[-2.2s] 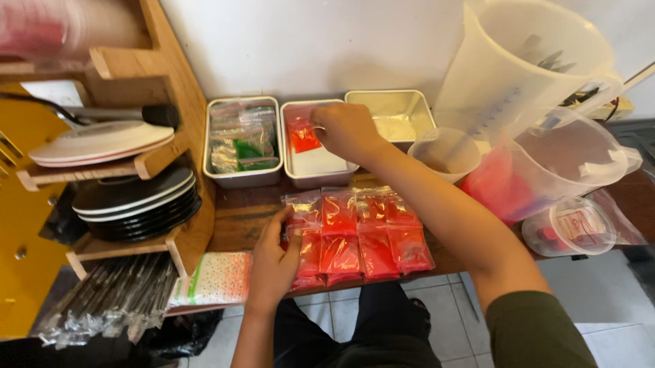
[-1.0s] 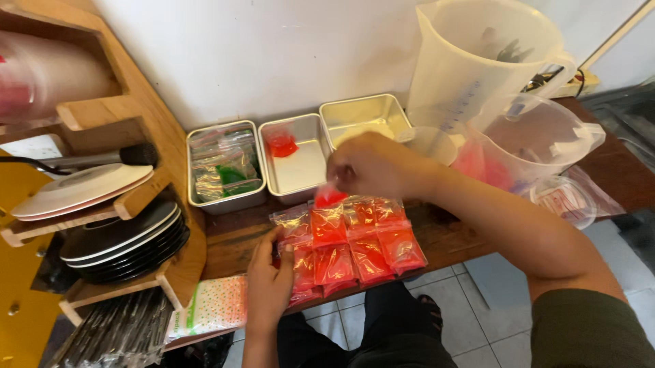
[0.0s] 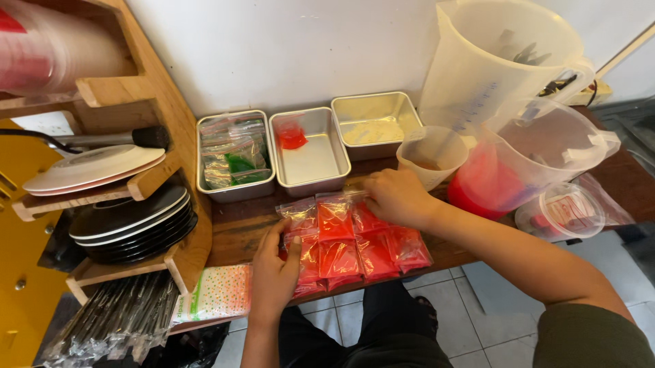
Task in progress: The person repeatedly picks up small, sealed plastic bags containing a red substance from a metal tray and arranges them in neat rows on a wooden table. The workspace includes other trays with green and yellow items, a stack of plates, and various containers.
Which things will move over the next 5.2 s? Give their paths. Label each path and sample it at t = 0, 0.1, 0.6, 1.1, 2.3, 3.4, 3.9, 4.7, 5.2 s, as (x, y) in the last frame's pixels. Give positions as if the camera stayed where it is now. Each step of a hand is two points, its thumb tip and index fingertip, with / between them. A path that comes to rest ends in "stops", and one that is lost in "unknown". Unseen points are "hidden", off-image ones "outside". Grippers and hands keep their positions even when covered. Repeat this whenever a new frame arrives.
small zip bag of red liquid: (291, 134) (291, 134) (291, 134) (286, 137) (397, 215) (394, 211) stops
left hand: (295, 239)/(289, 220) (295, 240)/(290, 220) (293, 240)/(289, 221) (293, 238)/(290, 222) (298, 241)/(292, 222) (297, 220)/(294, 210) (290, 221)/(286, 217) (296, 220)/(287, 206) (290, 212)/(290, 208)
right hand: (368, 199)/(376, 198) (361, 198)/(362, 193) (306, 132)/(302, 138) (287, 119)/(287, 120) (394, 202)/(396, 204) (410, 210)/(408, 206) (406, 210)/(402, 207) stops

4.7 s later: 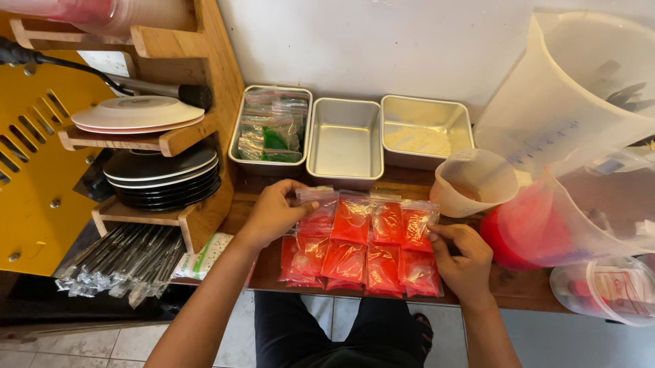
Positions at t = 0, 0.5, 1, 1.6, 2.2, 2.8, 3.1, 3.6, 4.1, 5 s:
small zip bag of pinkish-red liquid: (318, 212) (320, 213) (313, 208) (341, 217) (341, 223) (339, 230) (340, 228) (339, 232) (293, 155) (255, 113)
left hand: (316, 209)/(311, 192) (312, 200)/(314, 196) (300, 197)/(306, 196) (341, 210)/(342, 206) (339, 212)/(338, 207) (340, 218)/(338, 214) (336, 214)/(333, 210) (339, 222)/(335, 214) (289, 235)/(289, 208) (282, 235)/(296, 224)
right hand: (430, 230)/(428, 226) (431, 231)/(429, 227) (427, 234)/(426, 229) (350, 212)/(349, 203) (345, 216)/(348, 211) (346, 221)/(347, 215) (354, 217)/(358, 212) (346, 225)/(345, 217) (302, 133)/(302, 135) (257, 90)/(258, 90)

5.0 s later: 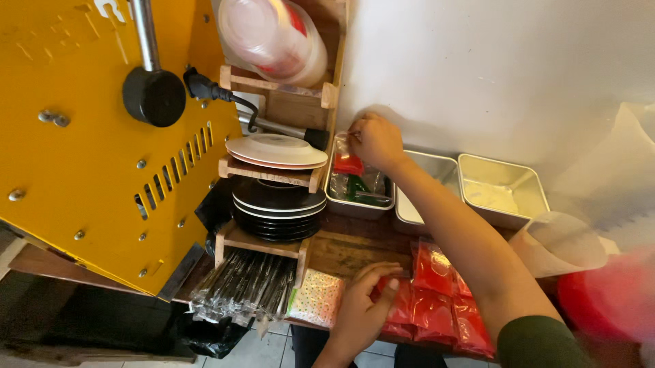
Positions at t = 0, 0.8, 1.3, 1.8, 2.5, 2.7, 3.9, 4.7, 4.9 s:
small zip bag of red liquid: (433, 268) (433, 268) (433, 268) (438, 275) (443, 273) (453, 269) (479, 276) (479, 279) (474, 275)
left hand: (394, 280)/(402, 269) (399, 279)/(404, 268) (428, 252)/(409, 242) (436, 253)/(430, 249) (439, 255)/(436, 250) (446, 256)/(446, 252) (471, 263)/(472, 260) (479, 266)/(474, 266) (467, 264)/(464, 263)
right hand: (352, 136)/(350, 136) (439, 210)/(435, 214) (460, 261)/(457, 254) (448, 262)/(443, 249) (452, 255)/(449, 251) (458, 256)/(461, 241) (488, 266)/(490, 254) (483, 265)/(487, 264) (485, 264)/(492, 262)

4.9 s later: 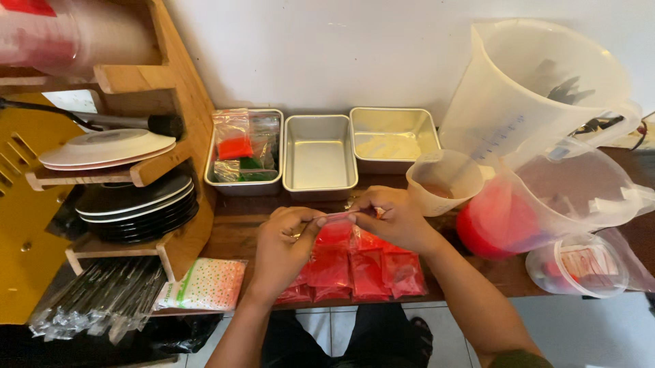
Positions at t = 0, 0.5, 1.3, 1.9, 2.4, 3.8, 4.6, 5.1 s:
small zip bag of red liquid: (336, 229) (344, 234) (338, 235) (312, 211) (225, 149) (235, 157) stops
left hand: (326, 220)/(325, 219) (340, 224)/(339, 223) (336, 226)/(335, 221) (280, 256)/(286, 232) (278, 257)/(286, 236) (281, 246)/(291, 230) (345, 237)/(340, 216) (343, 229)/(338, 209)
right hand: (347, 216)/(353, 212) (338, 228)/(343, 212) (342, 222)/(347, 218) (320, 188)/(320, 187) (231, 135)/(225, 137) (352, 207)/(342, 203) (367, 215)/(362, 206) (364, 209)/(359, 208)

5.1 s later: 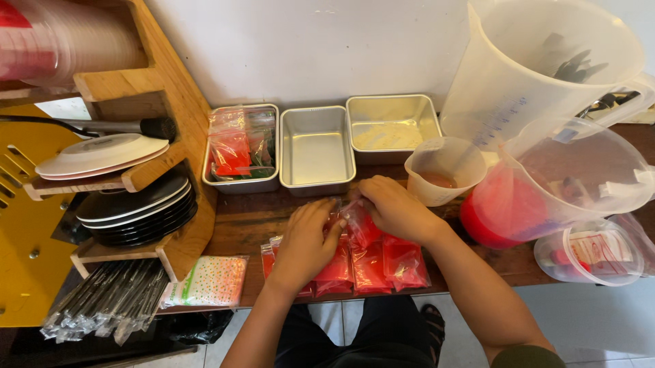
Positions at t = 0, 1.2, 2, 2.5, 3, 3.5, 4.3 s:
small zip bag of red liquid: (360, 223) (348, 215) (349, 219) (351, 221) (350, 222) (352, 223) (294, 174)
left hand: (342, 223)/(337, 203) (337, 208)/(339, 205) (343, 211)/(345, 209) (346, 211)/(348, 210) (339, 214)/(343, 211) (344, 217)/(348, 211) (277, 261)/(278, 230)
right hand: (362, 202)/(357, 201) (371, 202)/(354, 178) (351, 206)/(354, 207) (352, 209)/(355, 207) (357, 212)/(358, 210) (355, 213)/(357, 208) (293, 142)/(294, 142)

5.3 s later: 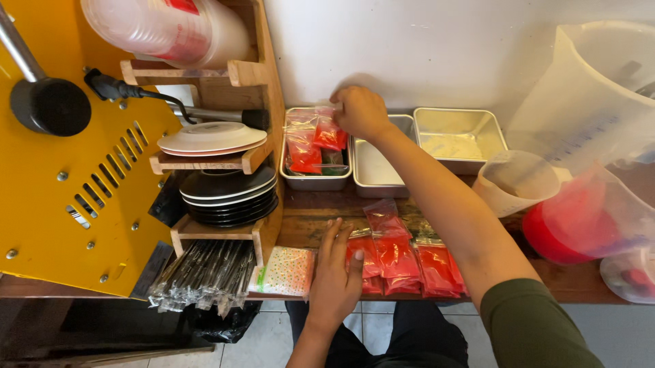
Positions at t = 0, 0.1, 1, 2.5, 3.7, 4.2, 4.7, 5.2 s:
small zip bag of red liquid: hidden hidden (472, 234) (479, 237) (456, 225) (455, 227) (445, 221) (328, 166)
left hand: (358, 250)/(351, 225) (358, 251)/(351, 226) (359, 250)/(353, 228) (454, 223)/(447, 217) (440, 220)/(442, 217) (438, 222)/(441, 219) (389, 238)/(386, 218) (355, 248)/(355, 228)
right hand: (341, 114)/(333, 102) (342, 116)/(335, 100) (475, 219)/(446, 202) (471, 218)/(450, 195) (450, 216)/(447, 207) (451, 217)/(453, 212) (438, 205)/(442, 202) (332, 146)/(337, 148)

